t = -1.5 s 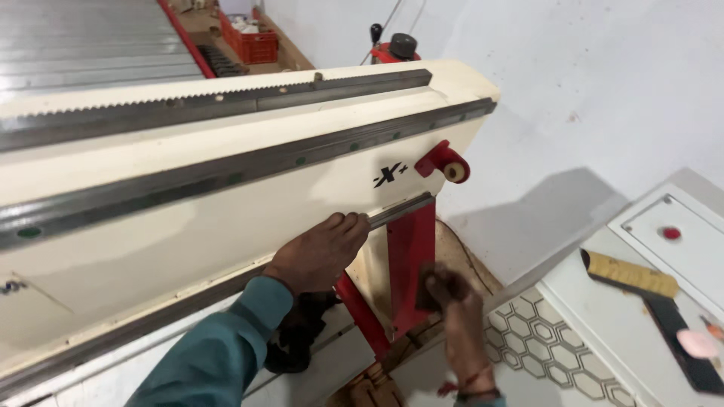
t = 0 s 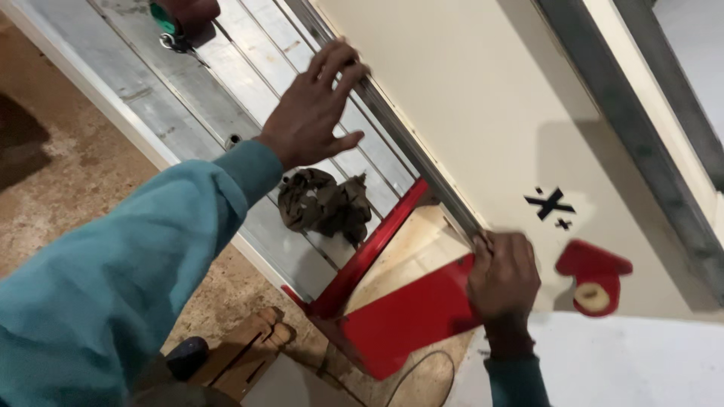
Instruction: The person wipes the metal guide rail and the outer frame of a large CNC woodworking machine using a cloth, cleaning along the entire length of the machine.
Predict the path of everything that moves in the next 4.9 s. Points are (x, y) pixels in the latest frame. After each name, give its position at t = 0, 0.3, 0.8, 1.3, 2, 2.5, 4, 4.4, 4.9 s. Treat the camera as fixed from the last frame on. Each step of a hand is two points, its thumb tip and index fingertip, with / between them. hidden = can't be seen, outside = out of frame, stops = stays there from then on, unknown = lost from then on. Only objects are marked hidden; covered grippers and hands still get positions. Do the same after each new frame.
small folded piece of brown sandpaper: (480, 240) (413, 155) (441, 182) (459, 207) (452, 219) hidden (528, 253) hidden hidden
left hand: (362, 130)/(363, 68) (354, 139)/(364, 74) (349, 146)/(367, 75) (355, 147)/(373, 71) (344, 149)/(370, 75) (344, 137)/(381, 79) (384, 156)/(413, 96) (384, 153)/(414, 92) (384, 150)/(408, 94)
right hand: (480, 241)/(484, 238) (412, 159)/(418, 160) (442, 185)/(443, 183) (454, 192)/(456, 192) (444, 207)/(455, 213) (452, 194)/(451, 183) (526, 264)/(528, 265) (440, 164)/(442, 140) (518, 256)/(519, 250)

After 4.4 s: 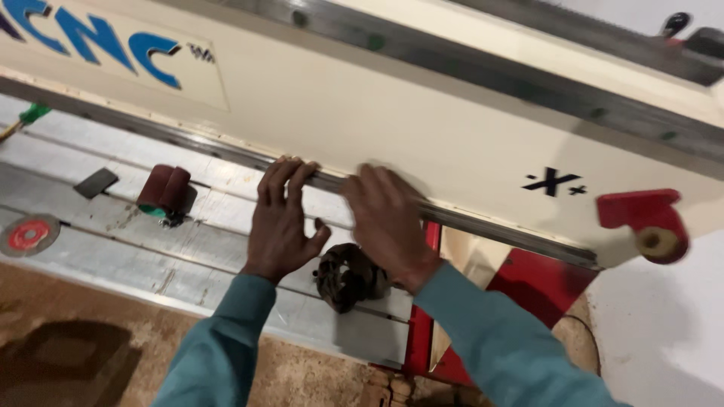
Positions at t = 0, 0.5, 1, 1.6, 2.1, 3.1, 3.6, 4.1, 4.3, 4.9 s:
left hand: (321, 222)/(311, 165) (319, 221)/(305, 170) (317, 218)/(313, 168) (323, 215)/(319, 164) (321, 223)/(315, 170) (282, 276)/(280, 236) (278, 195)/(318, 176) (271, 201)/(301, 175) (269, 203)/(302, 173) (259, 209)/(295, 178)
right hand: (369, 208)/(357, 189) (492, 253)/(489, 247) (443, 227)/(436, 219) (371, 212)/(361, 192) (482, 252)/(477, 246) (405, 225)/(401, 214) (477, 245)/(473, 235) (409, 222)/(405, 206) (438, 224)/(436, 212) (453, 230)/(447, 218)

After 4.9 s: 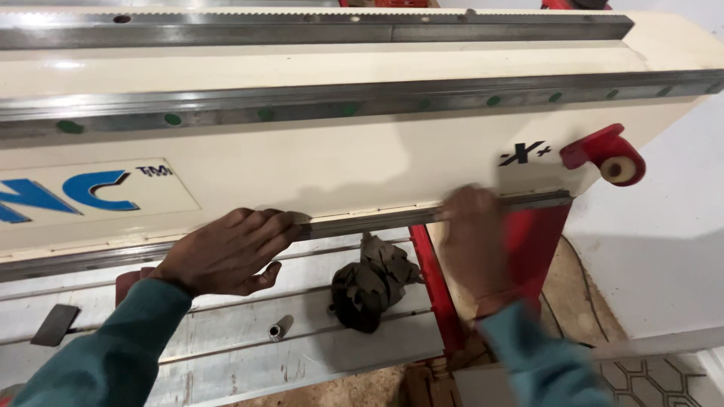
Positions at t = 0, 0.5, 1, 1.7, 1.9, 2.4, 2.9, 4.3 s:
left hand: (274, 270)/(292, 226) (268, 265)/(278, 224) (272, 257)/(282, 218) (277, 253)/(298, 205) (276, 251)/(294, 206) (260, 253)/(274, 210) (256, 255)/(266, 211) (248, 257)/(261, 212)
right hand: (453, 215)/(444, 207) (485, 207)/(482, 200) (470, 212)/(463, 196) (482, 192)/(483, 188) (338, 221)/(346, 207) (426, 202)/(437, 202) (443, 200)/(458, 203) (425, 185)/(433, 193)

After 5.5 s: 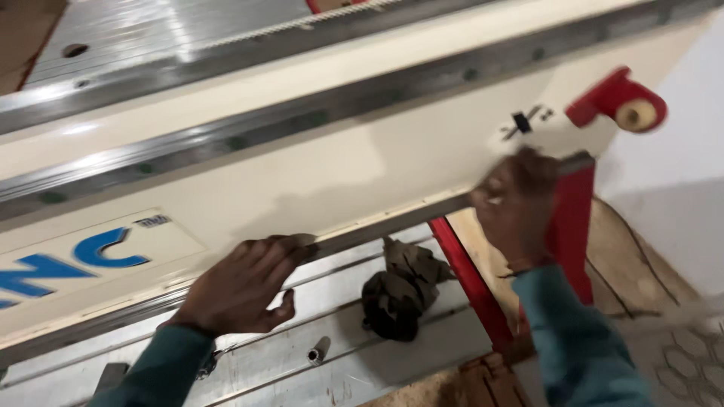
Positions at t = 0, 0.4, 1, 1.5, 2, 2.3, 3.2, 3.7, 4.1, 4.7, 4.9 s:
left hand: (287, 293)/(297, 243) (284, 291)/(289, 262) (279, 298)/(290, 264) (286, 300)/(294, 266) (286, 295)/(284, 268) (287, 294)/(289, 265) (292, 290)/(296, 258) (289, 299)/(293, 265) (287, 300)/(290, 263) (270, 304)/(272, 266) (274, 303)/(275, 267)
right hand: (484, 184)/(498, 190) (342, 242)/(358, 242) (308, 245)/(326, 249) (409, 231)/(415, 222) (464, 193)/(472, 193) (309, 249)/(322, 246) (434, 208)/(445, 205) (334, 250)/(346, 241) (490, 179)/(500, 178) (545, 161)/(559, 145) (615, 164)/(616, 178)

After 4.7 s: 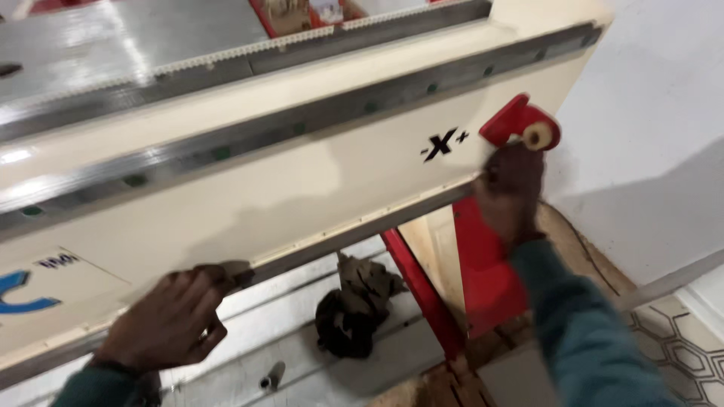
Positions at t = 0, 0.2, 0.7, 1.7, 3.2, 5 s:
dark olive cloth rag: (356, 308) (356, 308) (356, 308) (370, 298) (504, 243) (498, 252)
small folded piece of brown sandpaper: hidden hidden (366, 315) (290, 391) stops
left hand: (220, 324)/(224, 285) (225, 323)/(227, 285) (237, 312)/(232, 282) (250, 312)/(251, 279) (225, 326)/(245, 292) (235, 315)/(235, 289)
right hand: (489, 184)/(500, 169) (547, 188)/(548, 201) (397, 282)/(386, 273) (388, 291)/(402, 271) (466, 212)/(471, 203) (509, 218)/(499, 211)

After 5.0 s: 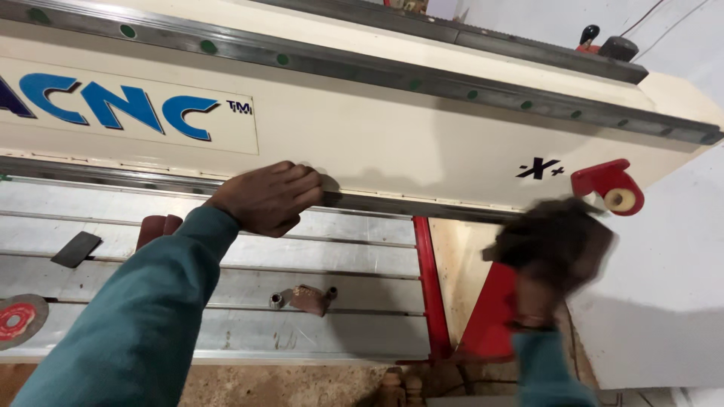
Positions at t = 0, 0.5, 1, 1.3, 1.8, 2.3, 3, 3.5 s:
dark olive cloth rag: (549, 237) (359, 229) (538, 242) (505, 298) (411, 298) (341, 238) (410, 238) (479, 244)
left hand: (298, 212)/(308, 191) (288, 221)/(295, 204) (291, 223)/(300, 201) (293, 229)/(305, 203) (392, 306)/(376, 258) (328, 234)/(317, 226) (403, 227)/(397, 230) (477, 230)/(464, 232)
right hand: (562, 224)/(557, 214) (368, 219)/(380, 211) (565, 227)/(579, 219) (526, 304)/(516, 291) (404, 291)/(417, 270) (521, 165)/(533, 138) (488, 150)/(505, 115) unknown

